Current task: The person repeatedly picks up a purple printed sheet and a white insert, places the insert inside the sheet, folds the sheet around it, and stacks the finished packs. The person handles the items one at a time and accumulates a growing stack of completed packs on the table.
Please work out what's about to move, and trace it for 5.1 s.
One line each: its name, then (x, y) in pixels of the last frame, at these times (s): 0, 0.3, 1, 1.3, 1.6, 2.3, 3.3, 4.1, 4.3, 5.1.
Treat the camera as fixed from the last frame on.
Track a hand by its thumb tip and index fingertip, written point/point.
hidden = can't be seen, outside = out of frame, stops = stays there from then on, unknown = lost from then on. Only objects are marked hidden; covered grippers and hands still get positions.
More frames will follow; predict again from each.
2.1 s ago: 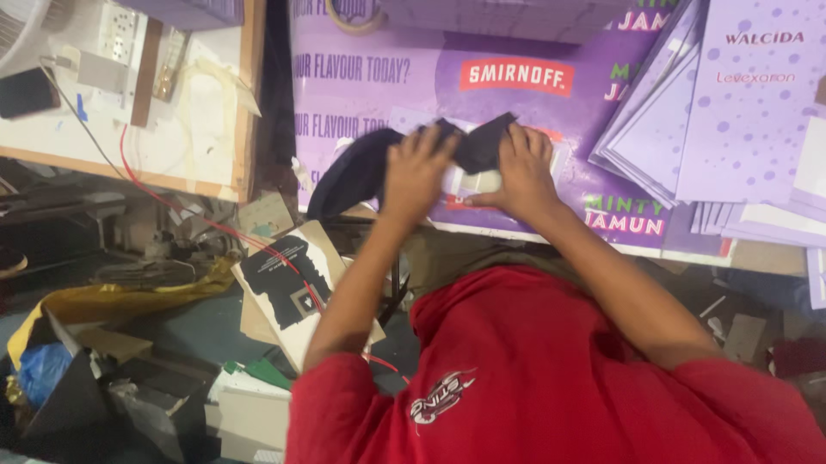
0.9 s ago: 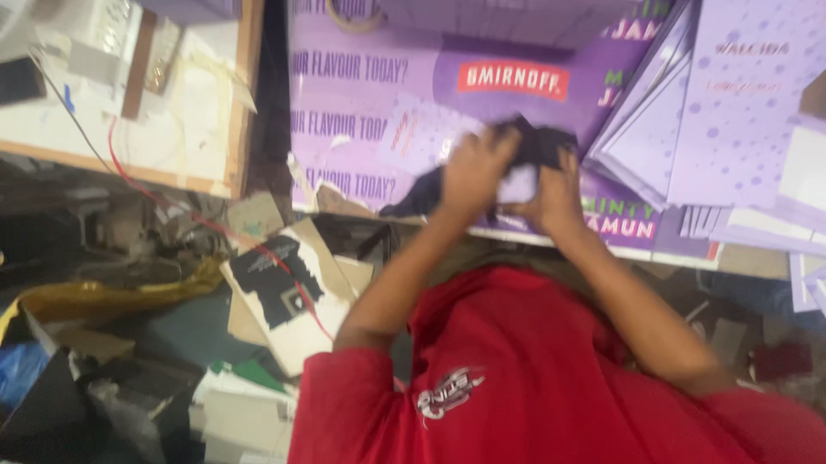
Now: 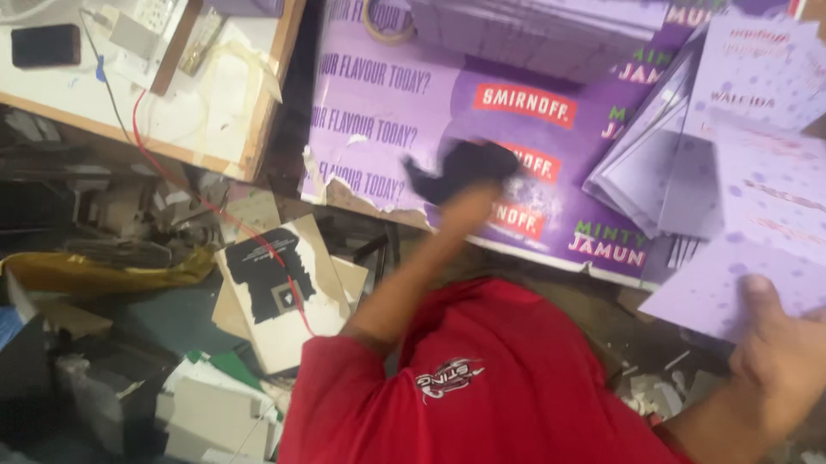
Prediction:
black cloth: (465, 170) (301, 123) (327, 120) (300, 155) (300, 133) stops
purple printed sheet with grey panel: (761, 238) (756, 279) (637, 252) (479, 191) (470, 177) (458, 172) (435, 176) (432, 170) (439, 166) (432, 171)
left hand: (440, 186)/(434, 169) (337, 141)/(323, 121) (343, 88)/(332, 80) (300, 123)/(278, 115) (391, 111)/(362, 91) (414, 155)/(406, 140) (398, 148)/(377, 140) (399, 154)/(387, 134) (407, 165)/(387, 145) (383, 171)/(372, 152)
right hand: (744, 282)/(768, 278) (746, 300)/(781, 286) (630, 282)/(664, 246) (516, 244)/(532, 185) (488, 209)/(499, 150) (440, 217)/(434, 176) (426, 165)/(419, 142) (432, 158)/(439, 126) (434, 180)/(432, 155) (432, 192)/(425, 178)

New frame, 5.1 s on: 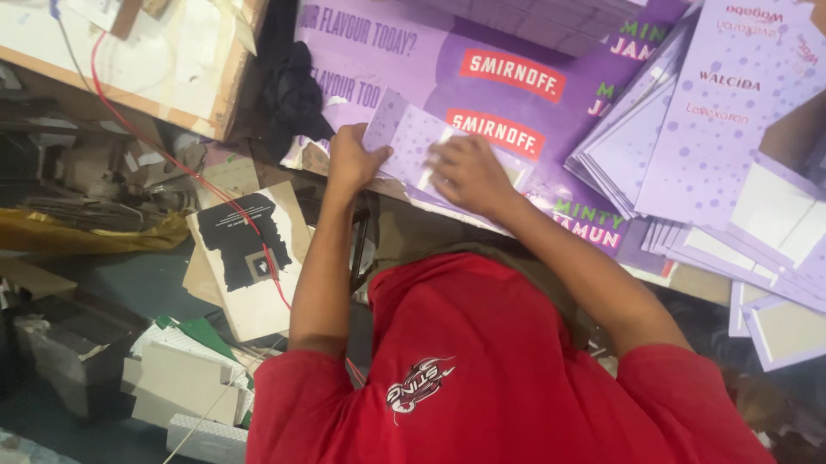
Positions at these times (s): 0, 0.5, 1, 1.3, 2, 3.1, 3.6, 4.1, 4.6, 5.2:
purple printed sheet with grey panel: (439, 155) (437, 144) (440, 151) (430, 140) (422, 134) (475, 85) (516, 84) stops
purple printed sheet with grey panel: (718, 103) (718, 103) (718, 103) (718, 103) (718, 103) (742, 147) (743, 225) (527, 208) (400, 169) (511, 184)
left hand: (387, 150)/(376, 130) (387, 142)/(384, 122) (405, 144)/(391, 117) (384, 128)/(375, 109) (376, 125)/(360, 103) (428, 62)/(389, 28) (443, 93)/(441, 81) (461, 195)/(466, 161) (451, 271)/(451, 248) (549, 223)/(565, 159)
right hand: (438, 175)/(432, 160) (444, 170)/(447, 135) (444, 168)/(447, 129) (439, 165)/(443, 125) (434, 169)/(422, 144) (640, 208)/(691, 214) (745, 262)/(750, 279) (601, 275)/(606, 268) (479, 280)/(478, 251) (567, 201)/(584, 182)

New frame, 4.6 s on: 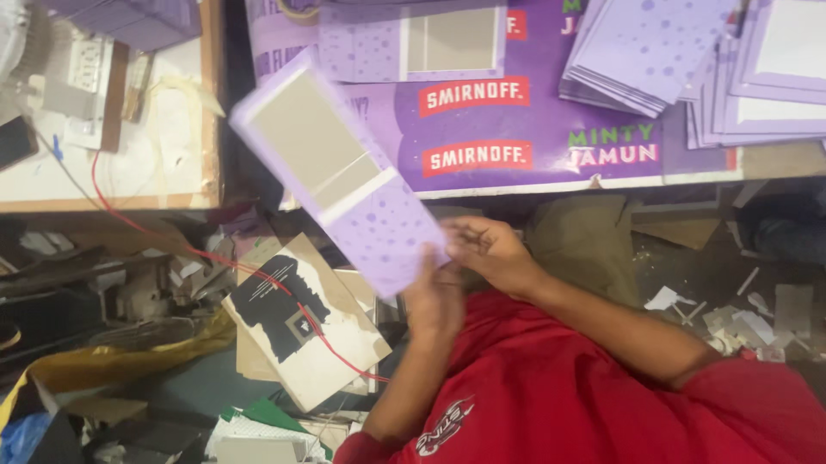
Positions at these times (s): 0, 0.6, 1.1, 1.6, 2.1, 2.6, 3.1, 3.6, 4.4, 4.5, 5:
purple printed sheet with grey panel: (342, 174) (460, 147) (452, 159) (445, 154) (447, 157) (448, 162) (442, 162) stops
left hand: (428, 246)/(424, 227) (501, 162)/(483, 97) (496, 192)/(466, 122) (492, 204)/(469, 125) (470, 211)/(471, 135) (452, 213)/(472, 149) (450, 214)/(467, 150) (453, 215)/(466, 151) (467, 210)/(454, 164) (466, 209)/(451, 164) (458, 223)/(445, 133)
right hand: (461, 244)/(451, 219) (516, 137)/(525, 113) (497, 132)/(515, 105) (505, 160)/(532, 133) (494, 139)/(522, 104) (493, 134)/(517, 116) (501, 192)/(535, 159) (489, 149)/(517, 118) (500, 178)/(506, 163) (489, 187)/(497, 167) (490, 187)/(496, 147)

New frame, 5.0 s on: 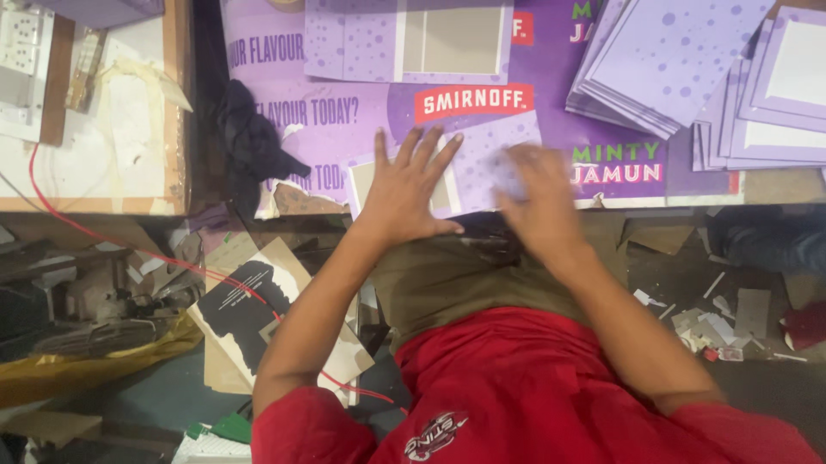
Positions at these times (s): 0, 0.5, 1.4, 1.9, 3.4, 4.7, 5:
purple printed sheet with grey panel: (445, 171) (441, 170) (437, 173) (434, 169) (428, 69) (409, 33) (401, 47)
left hand: (459, 229)/(453, 132) (413, 235)/(420, 144) (407, 234)/(421, 149) (405, 234)/(417, 150) (376, 158)/(399, 43) (338, 61)/(334, 76) (303, 58)/(287, 49)
right hand: (497, 194)/(509, 153) (451, 152)/(466, 145) (454, 166)/(467, 160) (443, 147)/(459, 144) (507, 90)/(511, 76) (461, 109)/(473, 61) (473, 133)/(477, 94)

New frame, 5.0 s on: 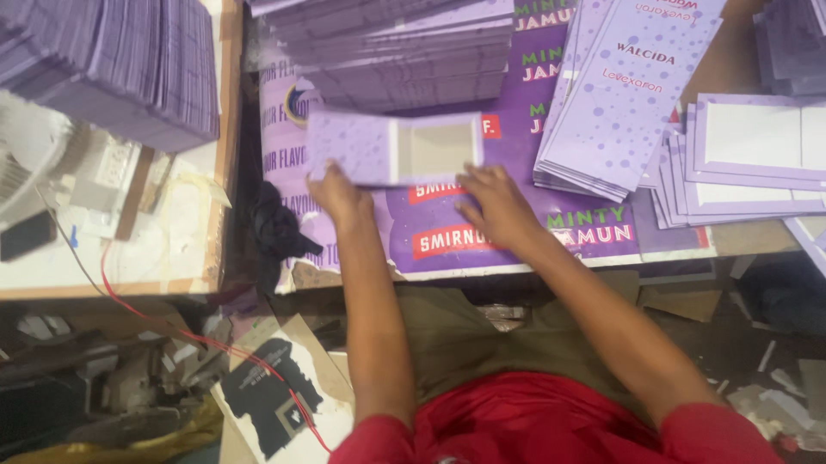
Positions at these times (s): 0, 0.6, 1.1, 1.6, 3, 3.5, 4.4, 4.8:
purple printed sheet with grey panel: (394, 148) (427, 164) (504, 164) stops
purple printed sheet with white panel: (632, 84) (633, 75) (621, 79) (614, 84) (596, 76) (601, 90) (609, 104) (598, 99)
purple dotted printed sheet: hidden hidden hidden hidden (604, 82) (608, 98) (620, 108) (607, 106)
left hand: (327, 161)/(316, 157) (479, 105)/(468, 92) (588, 164)/(565, 125) (580, 153)/(549, 146) (596, 65)/(587, 87) (606, 77)/(599, 91) (605, 95)/(597, 92) (621, 93)/(606, 89)
right hand: (459, 208)/(460, 177) (610, 167)/(640, 163) (606, 165)/(610, 166) (605, 157)/(627, 159) (579, 137)/(581, 118) (578, 150)/(608, 112) (594, 139)/(626, 87) (585, 143)/(614, 94)

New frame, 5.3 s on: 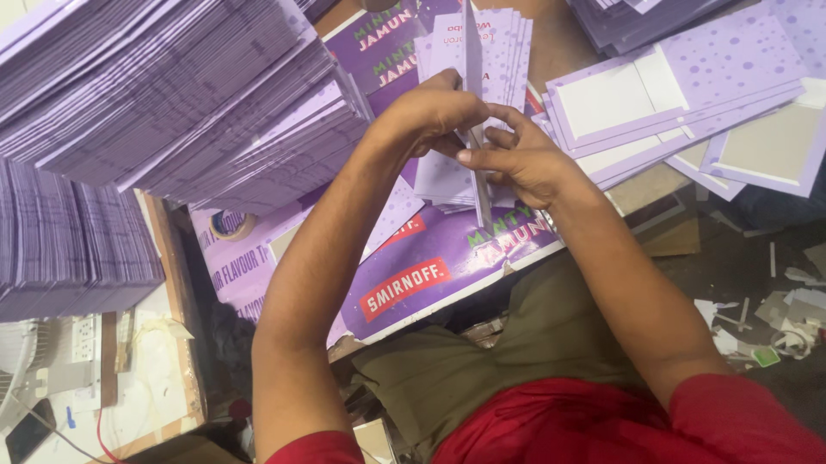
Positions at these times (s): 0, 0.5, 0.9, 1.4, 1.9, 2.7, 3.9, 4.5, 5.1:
black cloth: (232, 342) (232, 342) (232, 342) (232, 342) (232, 342) (232, 342) (427, 250) (178, 358) (342, 286)
purple printed sheet with white panel: (474, 110) (471, 114) (469, 119) (475, 115) (456, 112) (460, 190) (395, 268) (370, 283) (371, 290)
purple dotted printed sheet: (479, 119) (475, 121) (472, 124) (483, 135) (493, 141) (445, 168) stops
left hand: (482, 110)/(466, 93) (484, 124)/(468, 103) (473, 123)/(476, 116) (484, 110)/(491, 111) (469, 113)/(447, 103) (433, 298)/(412, 209) (450, 277)/(442, 261) (215, 363)/(209, 361) (382, 253)/(366, 249)
right hand: (467, 159)/(483, 109) (483, 136)/(471, 100) (477, 132)/(471, 90) (466, 123)/(474, 77) (480, 121)/(496, 55) (518, 159)/(472, 114) (469, 235)/(457, 239) (453, 277)/(428, 277) (443, 310)/(432, 258)

